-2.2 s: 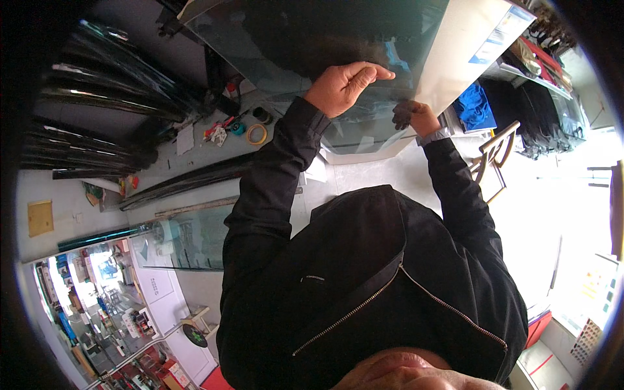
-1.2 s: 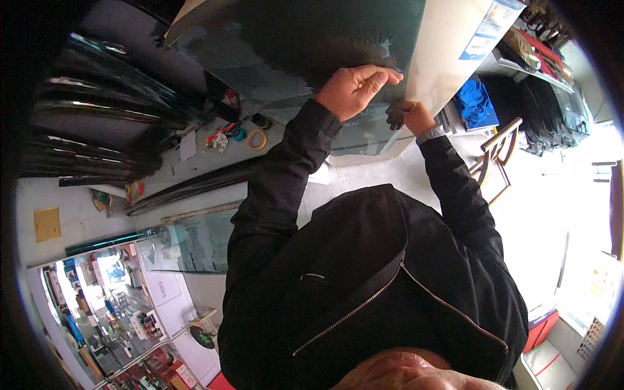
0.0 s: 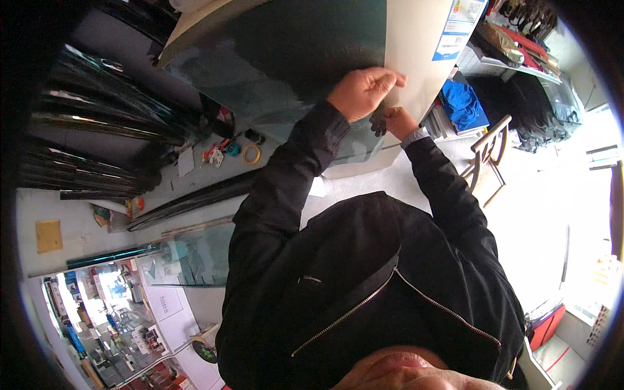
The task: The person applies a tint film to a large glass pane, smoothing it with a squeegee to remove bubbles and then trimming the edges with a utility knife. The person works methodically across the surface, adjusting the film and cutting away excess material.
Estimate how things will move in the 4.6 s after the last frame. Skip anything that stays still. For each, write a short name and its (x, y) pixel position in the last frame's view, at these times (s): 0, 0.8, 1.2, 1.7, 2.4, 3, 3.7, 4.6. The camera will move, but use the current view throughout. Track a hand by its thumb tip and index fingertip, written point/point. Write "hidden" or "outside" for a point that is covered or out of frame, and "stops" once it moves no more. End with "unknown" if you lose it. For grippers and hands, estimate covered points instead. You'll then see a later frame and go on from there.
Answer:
dark tint film sheet: (302, 63) (318, 66) (328, 68) (332, 61) (334, 74) (333, 69) (342, 66) (344, 72)
left hand: (397, 78)/(404, 82) (339, 91)/(351, 95) (238, 50)/(269, 46) (279, 93)/(300, 96) (296, 72)/(318, 70) (246, 78)/(272, 72) (270, 113)/(284, 116) (278, 91)/(294, 90)
right hand: (379, 120)/(372, 120) (378, 120)/(376, 121) (383, 119)/(379, 120) (387, 118)/(384, 119) (385, 117)/(380, 118) (387, 118)/(381, 116) (394, 120)/(385, 117) (393, 124)/(385, 122)

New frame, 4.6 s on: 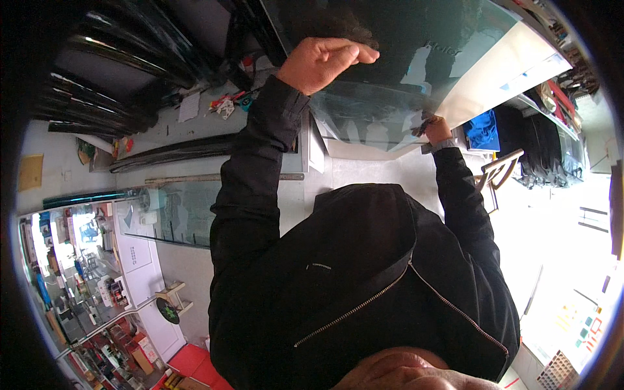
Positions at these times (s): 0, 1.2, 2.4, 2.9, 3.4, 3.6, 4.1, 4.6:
dark tint film sheet: (390, 58) (369, 74) (350, 40) (343, 31) (362, 45) (364, 45) (369, 50) (383, 54)
left hand: (356, 54)/(370, 60) (438, 51)/(454, 54) (477, 72)/(482, 75) (469, 67)/(475, 69) (426, 79)/(433, 84) (413, 91)/(419, 94) (357, 31)/(379, 39) (343, 72)/(359, 81)
right hand: (421, 123)/(415, 119) (406, 121)/(401, 121) (405, 123)/(400, 125) (406, 122)/(402, 122) (405, 126)/(403, 127) (407, 125)/(404, 123) (410, 123)/(408, 125) (411, 124)/(408, 119)

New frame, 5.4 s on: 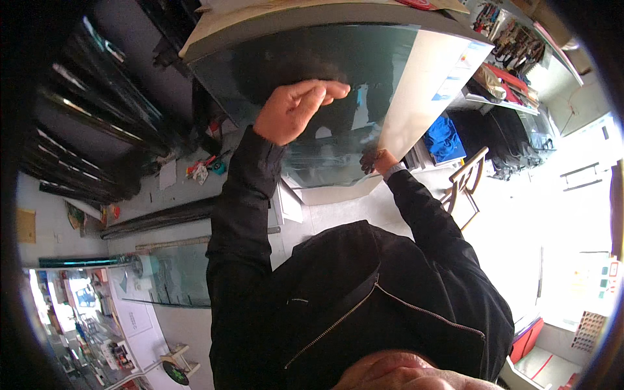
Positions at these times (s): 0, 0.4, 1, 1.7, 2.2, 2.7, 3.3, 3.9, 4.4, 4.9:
dark tint film sheet: (322, 109) (318, 95) (314, 83) (306, 96) (298, 92) (295, 96) (295, 92) (309, 96) (317, 94) (326, 92)
left hand: (323, 89)/(344, 94) (333, 119)/(346, 120) (347, 109)/(362, 111) (360, 137)/(367, 137) (361, 139)/(366, 139) (372, 132)/(379, 130) (371, 141)/(376, 140) (339, 125)/(348, 126) (339, 141)/(346, 142) (306, 122)/(317, 121)

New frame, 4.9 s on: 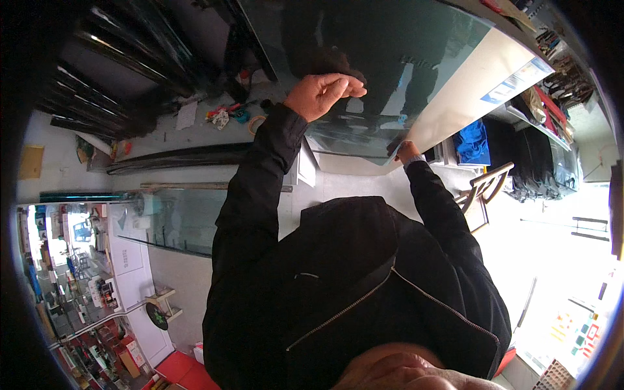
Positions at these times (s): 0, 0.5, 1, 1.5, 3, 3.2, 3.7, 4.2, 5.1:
dark tint film sheet: (369, 63) (367, 63) (366, 69) (365, 69) (370, 53) (376, 60) (370, 59) (371, 60) (358, 73)
left hand: (349, 84)/(361, 87) (346, 108)/(352, 112) (323, 74)/(335, 78) (312, 105)/(322, 107) (403, 78)/(419, 75) (409, 113)/(417, 111) (415, 115)/(424, 116) (422, 121)/(428, 121) outside
right hand: (390, 146)/(390, 144) (390, 145)/(388, 146) (393, 148)/(391, 149) (394, 141)/(391, 147) (387, 145)/(386, 143) (389, 144)/(387, 146) (389, 145)/(386, 146) (387, 148)/(384, 150) (403, 214)/(402, 216)

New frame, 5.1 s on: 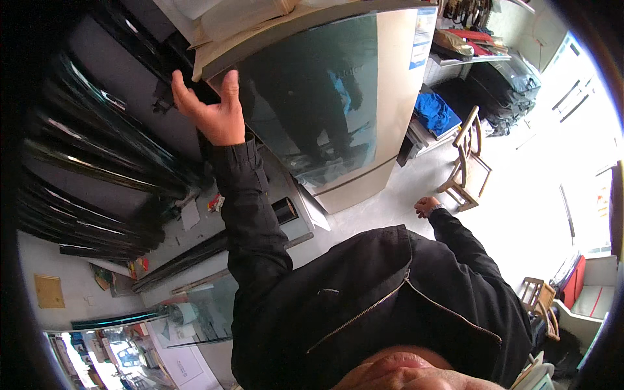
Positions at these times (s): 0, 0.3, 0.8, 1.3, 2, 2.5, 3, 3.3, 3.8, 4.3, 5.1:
dark tint film sheet: (314, 102) (313, 109) (315, 102) (312, 111) (309, 110) (318, 95) (326, 97) (320, 97) (310, 102) (318, 102) (334, 96)
left hand: (239, 73)/(179, 75) (254, 94)/(225, 88) (253, 120)/(245, 116) (254, 115)/(241, 110) (268, 130)/(257, 123) (265, 143)/(254, 137) (303, 178)/(287, 175) (302, 181)/(293, 178) (286, 181)/(286, 179) (301, 190)/(303, 186) (311, 181)/(310, 182)
right hand: (415, 205)/(415, 208) (424, 221)/(424, 223) (420, 248)/(419, 251) (410, 185)/(409, 188) (322, 53)/(303, 53) (318, 126)/(306, 121) (353, 132)/(347, 133) (392, 136)/(390, 134) (381, 140)/(376, 139) (381, 150)/(373, 146) (386, 146)/(378, 143)

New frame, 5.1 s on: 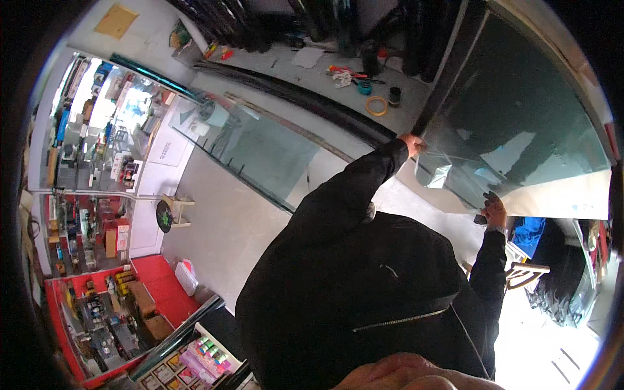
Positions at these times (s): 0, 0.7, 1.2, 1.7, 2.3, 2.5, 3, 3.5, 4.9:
dark tint film sheet: (507, 127) (482, 107) (477, 108) (477, 110) (477, 107) (475, 106) (473, 105) (481, 100) (473, 105)
left hand: (424, 148)/(422, 146) (411, 149)/(409, 147) (406, 154)/(405, 152) (407, 162)/(406, 162) (398, 171)/(398, 170) (395, 172)/(393, 172) (391, 175)/(390, 175) (510, 139)/(515, 140) (489, 164)/(489, 162)
right hand: (490, 200)/(487, 191) (475, 194)/(480, 187) (474, 195)/(477, 185) (480, 196)/(482, 190) (480, 194)/(480, 187) (485, 194)/(487, 189) (477, 190)/(477, 186) (475, 191)/(473, 189) (468, 198)/(466, 197)

